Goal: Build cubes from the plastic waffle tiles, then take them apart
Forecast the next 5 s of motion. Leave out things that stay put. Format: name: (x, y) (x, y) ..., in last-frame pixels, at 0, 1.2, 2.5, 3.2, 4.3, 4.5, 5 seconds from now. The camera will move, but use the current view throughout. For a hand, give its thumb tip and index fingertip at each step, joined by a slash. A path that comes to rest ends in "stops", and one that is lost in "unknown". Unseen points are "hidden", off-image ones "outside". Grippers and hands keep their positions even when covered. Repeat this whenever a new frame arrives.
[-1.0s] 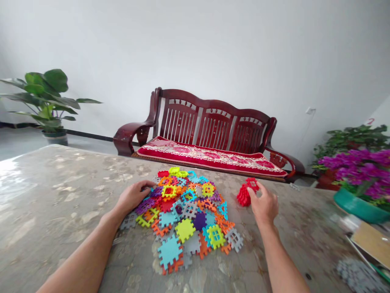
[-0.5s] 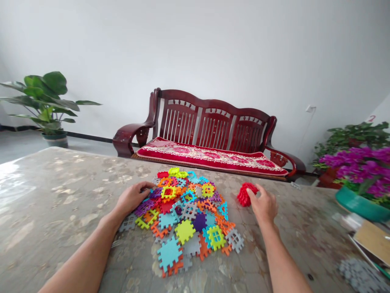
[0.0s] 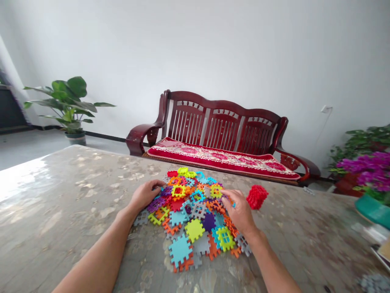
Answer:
red waffle tile: hidden (209, 216) (200, 208) (229, 198) (256, 188) (261, 187) (258, 191)
right hand: (224, 198)/(220, 192) (209, 221)/(204, 205) (201, 216)/(195, 197) (235, 198)/(230, 194) (251, 188)/(259, 180) (259, 187)/(267, 180) (252, 187)/(254, 182)

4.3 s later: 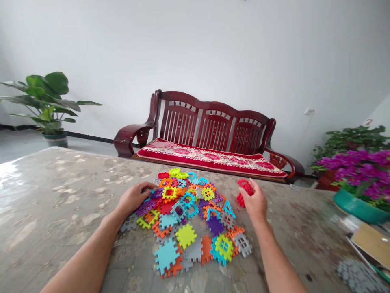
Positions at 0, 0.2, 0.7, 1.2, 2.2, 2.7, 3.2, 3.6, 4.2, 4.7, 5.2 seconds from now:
red waffle tile: (166, 207) (166, 207) (166, 207) (168, 205) (200, 195) (212, 196) (219, 193) (235, 183) (250, 187) stops
right hand: (242, 187)/(249, 179) (249, 186)/(256, 179) (243, 186)/(244, 181) (165, 208)/(174, 202) (196, 201)/(202, 187) (211, 198)/(212, 189) (217, 191)/(218, 187) (234, 183)/(232, 181) (252, 187)/(254, 182) (235, 211)/(232, 205) (218, 196)/(214, 190)

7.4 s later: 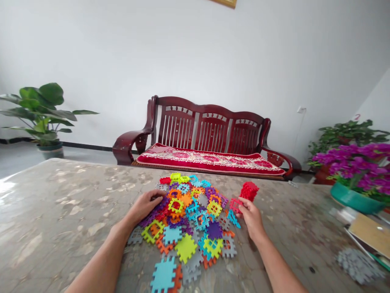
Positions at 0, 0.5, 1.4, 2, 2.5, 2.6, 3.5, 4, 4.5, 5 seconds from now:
red waffle tile: (236, 206) (237, 207) (251, 186) stops
red waffle tile: hidden hidden hidden hidden hidden hidden hidden hidden (189, 185) (207, 207)
right hand: (240, 205)/(238, 198) (238, 214)/(234, 203) (249, 189)/(254, 181) (250, 185)/(256, 179) (208, 190)/(202, 188) (199, 189)/(193, 187) (187, 189)/(187, 187) (189, 186)/(187, 186) (191, 188)/(190, 188) (220, 202)/(212, 203)

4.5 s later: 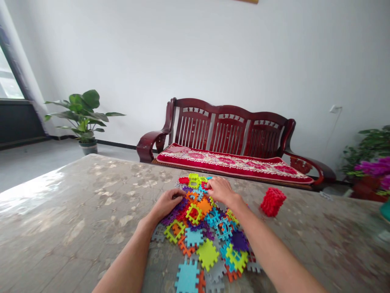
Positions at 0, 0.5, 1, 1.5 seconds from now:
red waffle tile: (208, 186) (227, 212) stops
right hand: (210, 190)/(208, 190) (241, 208)/(233, 208) (232, 219)/(223, 205) (230, 217)/(223, 201)

